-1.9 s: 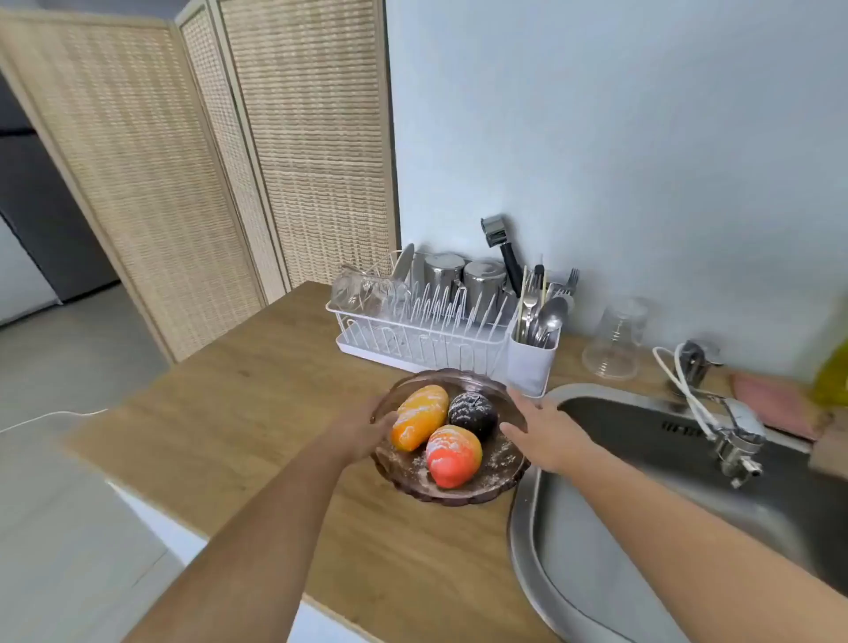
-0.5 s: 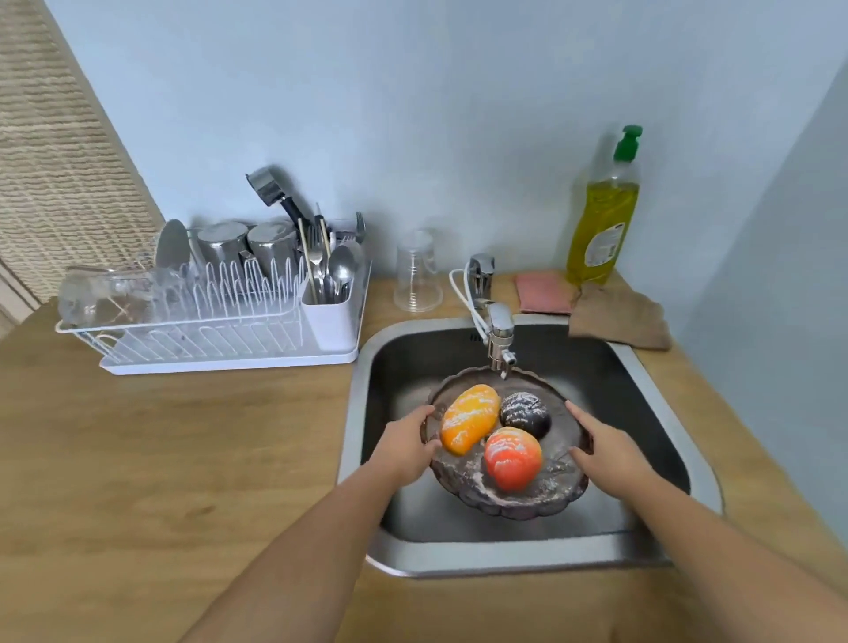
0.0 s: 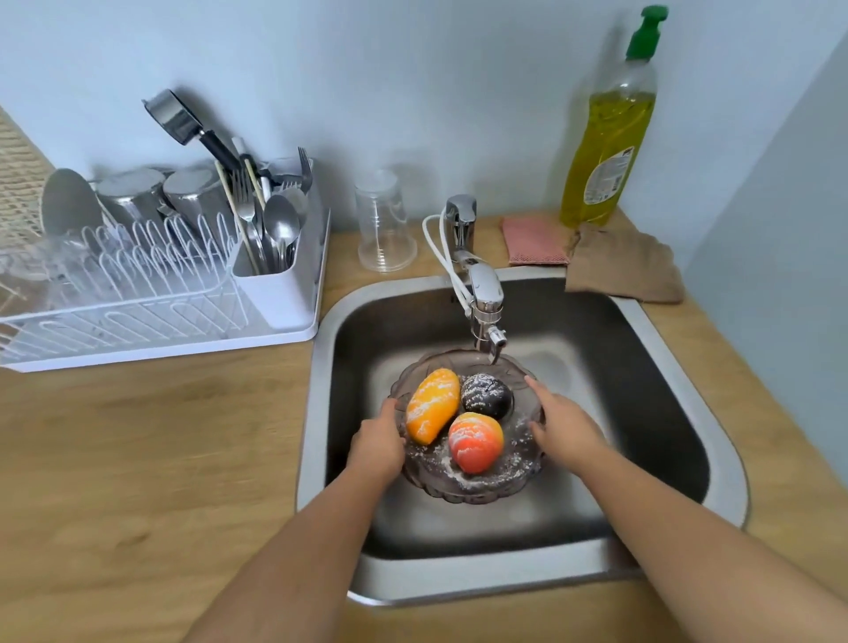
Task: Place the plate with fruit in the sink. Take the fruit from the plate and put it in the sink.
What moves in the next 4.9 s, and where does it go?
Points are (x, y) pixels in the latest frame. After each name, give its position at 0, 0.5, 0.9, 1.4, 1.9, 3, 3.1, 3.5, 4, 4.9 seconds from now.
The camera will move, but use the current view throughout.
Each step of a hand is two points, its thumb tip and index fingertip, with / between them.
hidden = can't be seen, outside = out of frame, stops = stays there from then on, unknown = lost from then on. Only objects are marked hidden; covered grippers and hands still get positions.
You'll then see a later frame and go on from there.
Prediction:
yellow-orange mango: (432, 404) (429, 404) (433, 392) (429, 395) hidden (436, 410) (430, 404) (432, 402) (469, 390) (584, 437)
red and yellow round fruit: (476, 443) (469, 446) (470, 444) (472, 447) (507, 352) (518, 347) stops
dark round avocado: (486, 396) (481, 398) (481, 397) (484, 395) (569, 364) (561, 377) (569, 379) stops
left hand: (400, 431)/(396, 393) (396, 418)/(392, 390) (469, 444)/(458, 400) (476, 468)/(461, 421) (510, 380)/(494, 335) (471, 361)/(460, 327) (447, 373)/(432, 337) (430, 419)/(418, 371) (468, 409)/(462, 356) (581, 459)/(574, 397)
right hand: (528, 422)/(528, 370) (522, 406)/(531, 367) (495, 409)/(484, 358) (489, 414)/(486, 365) (561, 390)/(577, 340) (552, 373)/(552, 332) (513, 385)/(514, 347) (429, 431)/(456, 375) (468, 423)/(491, 366) (589, 458)/(609, 405)

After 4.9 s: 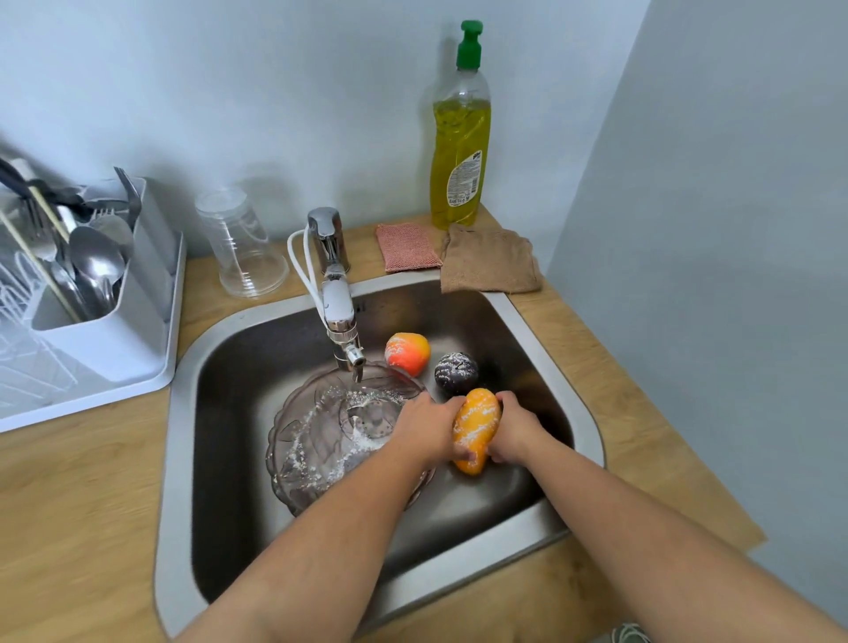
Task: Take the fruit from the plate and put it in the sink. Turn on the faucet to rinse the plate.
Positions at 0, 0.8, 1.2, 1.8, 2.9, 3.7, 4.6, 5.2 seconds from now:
smoky brown scalloped glass plate: (350, 441) (350, 441) (350, 441) (350, 441) (354, 447) (339, 446) (327, 449) (357, 458)
left hand: (474, 452)/(463, 393) (294, 324)/(290, 332) (329, 276)/(346, 264) (322, 274)/(344, 268) (317, 470)/(292, 436) (275, 455)/(291, 409) (251, 439)/(261, 384) (278, 451)/(282, 402)
right hand: (482, 449)/(496, 394) (373, 286)/(376, 259) (337, 239)/(325, 221) (320, 206)/(321, 201) (411, 424)/(425, 380) (399, 467)/(403, 430) (327, 437)/(323, 401) (338, 450)/(328, 405)

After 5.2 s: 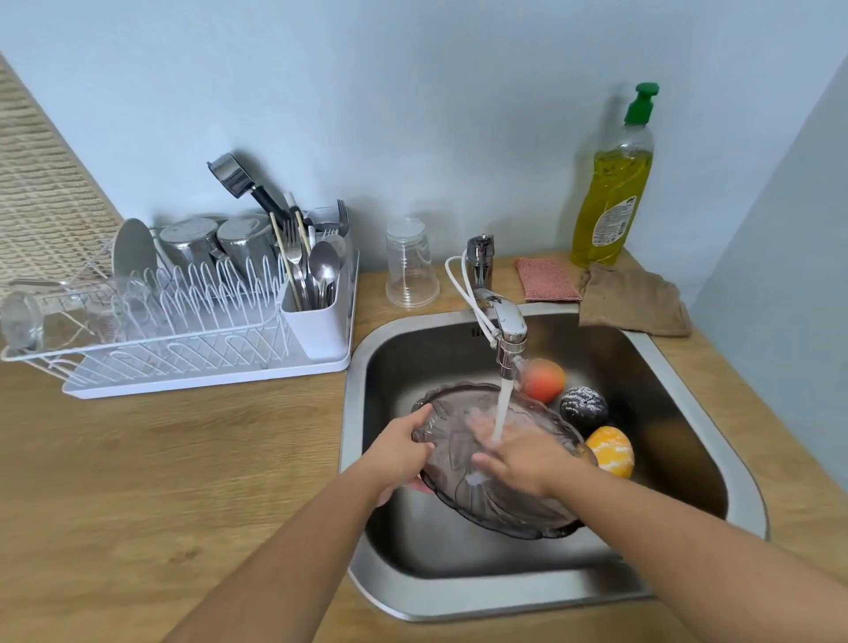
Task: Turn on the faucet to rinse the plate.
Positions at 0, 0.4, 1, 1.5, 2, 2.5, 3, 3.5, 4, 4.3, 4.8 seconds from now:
smoky brown scalloped glass plate: (501, 460) (514, 458) (521, 471) (460, 438) (439, 414) (450, 410) (461, 418) (470, 427) (488, 458) (471, 449) (453, 434)
left hand: (431, 440)/(434, 400) (445, 444)/(446, 401) (450, 447)/(450, 402) (407, 417)/(413, 362) (388, 400)/(403, 339) (399, 396)/(407, 338) (409, 407)/(418, 344) (410, 425)/(401, 368) (430, 442)/(424, 387) (418, 432)/(413, 376) (403, 426)/(396, 373)
right hand: (473, 453)/(465, 412) (495, 434)/(495, 396) (479, 415)/(487, 376) (491, 467)/(491, 438) (460, 491)/(455, 462) (452, 475)/(446, 451) (437, 490)/(424, 464) (438, 465)/(425, 420) (439, 414)/(432, 364) (449, 434)/(435, 385) (489, 483)/(481, 460)

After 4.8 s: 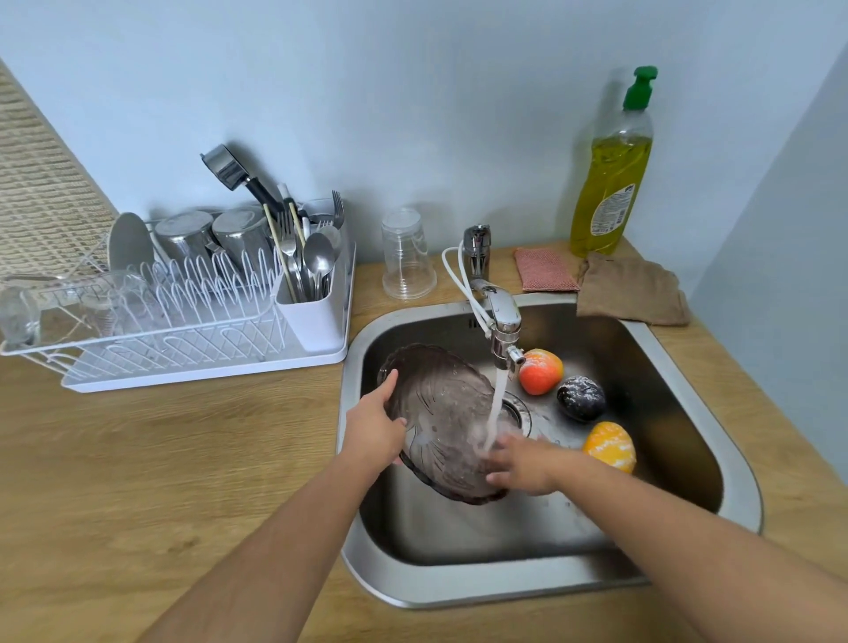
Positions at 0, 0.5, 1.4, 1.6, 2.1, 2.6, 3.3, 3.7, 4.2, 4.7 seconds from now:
smoky brown scalloped glass plate: (448, 424) (452, 418) (507, 407) (512, 407) (528, 402) (522, 411) (525, 416) (530, 389) (518, 383) (529, 383)
left hand: (399, 416)/(392, 364) (401, 415)/(390, 363) (460, 420)/(436, 390) (521, 410)/(498, 378) (479, 428)/(476, 401) (516, 491)/(529, 459) (500, 481)/(511, 446) (574, 454)/(583, 429) (548, 466)/(562, 430) (513, 465)/(525, 436)
right hand: (486, 472)/(478, 450) (496, 477)/(475, 469) (582, 385)/(545, 380) (583, 381)/(547, 372) (601, 388)/(562, 363) (591, 385)/(555, 354) (592, 380)/(562, 346) (604, 375)/(579, 335) (596, 372)/(574, 332) (606, 375)/(585, 334)

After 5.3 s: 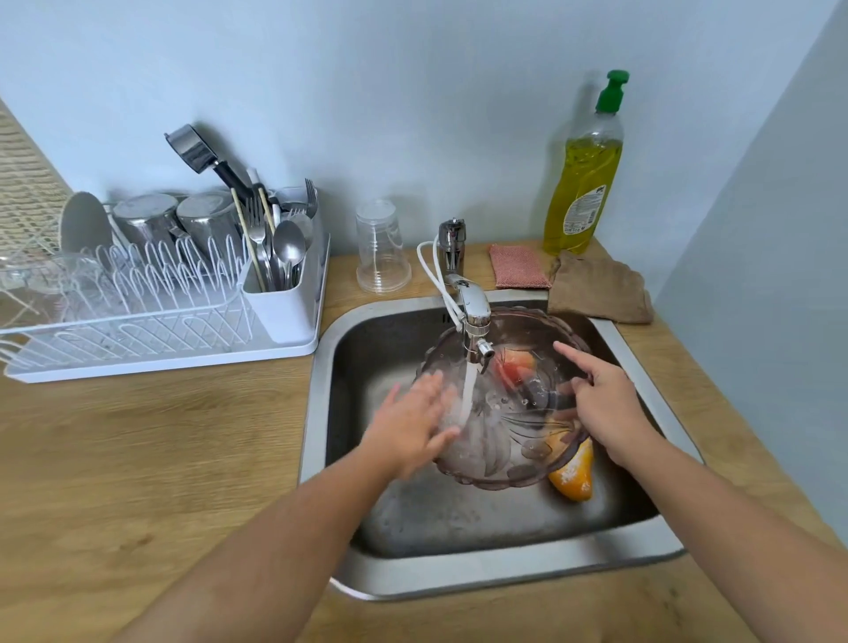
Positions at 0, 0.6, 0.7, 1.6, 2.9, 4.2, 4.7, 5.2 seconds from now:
smoky brown scalloped glass plate: (505, 398) (484, 434) (485, 429) (467, 422) (499, 394) (483, 410) (461, 417) (482, 417)
left hand: (459, 424)/(452, 379) (499, 401)/(491, 349) (479, 393)/(465, 342) (523, 435)/(511, 379) (443, 427)/(438, 382) (517, 465)/(520, 432) (494, 406)/(484, 368) (487, 485)/(494, 468)
right hand: (578, 379)/(552, 337) (558, 406)/(531, 371) (559, 402)/(532, 366) (541, 394)/(514, 356) (564, 377)/(538, 334) (556, 399)/(537, 357) (533, 412)/(519, 368) (550, 412)/(538, 370)

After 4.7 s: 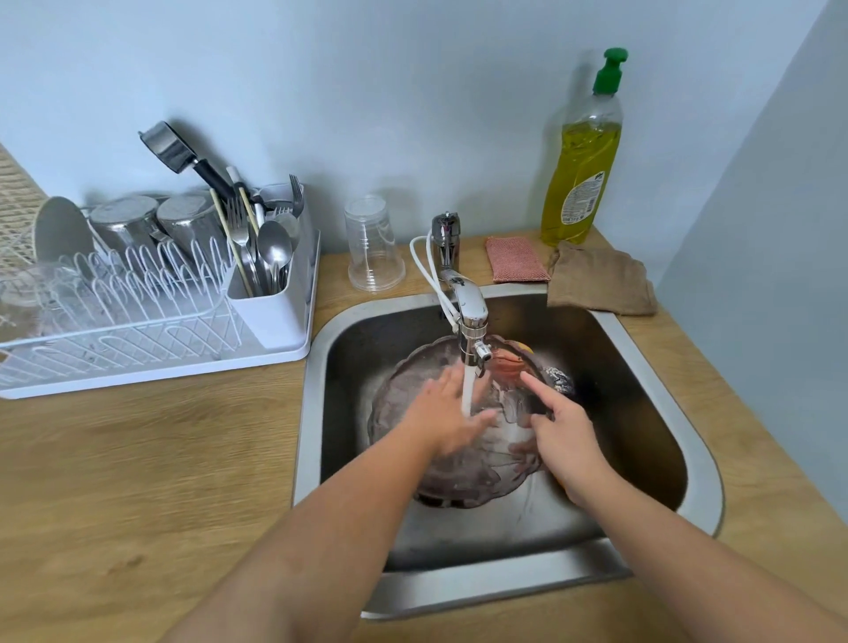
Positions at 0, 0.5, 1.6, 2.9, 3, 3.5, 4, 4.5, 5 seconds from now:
smoky brown scalloped glass plate: (460, 420) (482, 418) (422, 429) (360, 368) (359, 366) (352, 373) (345, 376) (302, 383) (154, 475)
left hand: (494, 407)/(483, 367) (489, 491)/(496, 471) (368, 422)/(366, 377) (312, 361)/(358, 262) (314, 358)/(358, 261) (328, 359)/(370, 264) (330, 358)/(368, 265) (235, 423)/(205, 320) (97, 555)/(16, 502)
right hand: (535, 413)/(519, 367) (552, 411)/(539, 368) (453, 492)/(459, 476) (348, 478)/(401, 408) (344, 477)/(399, 406) (335, 485)/(375, 420) (330, 494)/(372, 428) (364, 430)/(413, 366) (245, 454)/(262, 381)

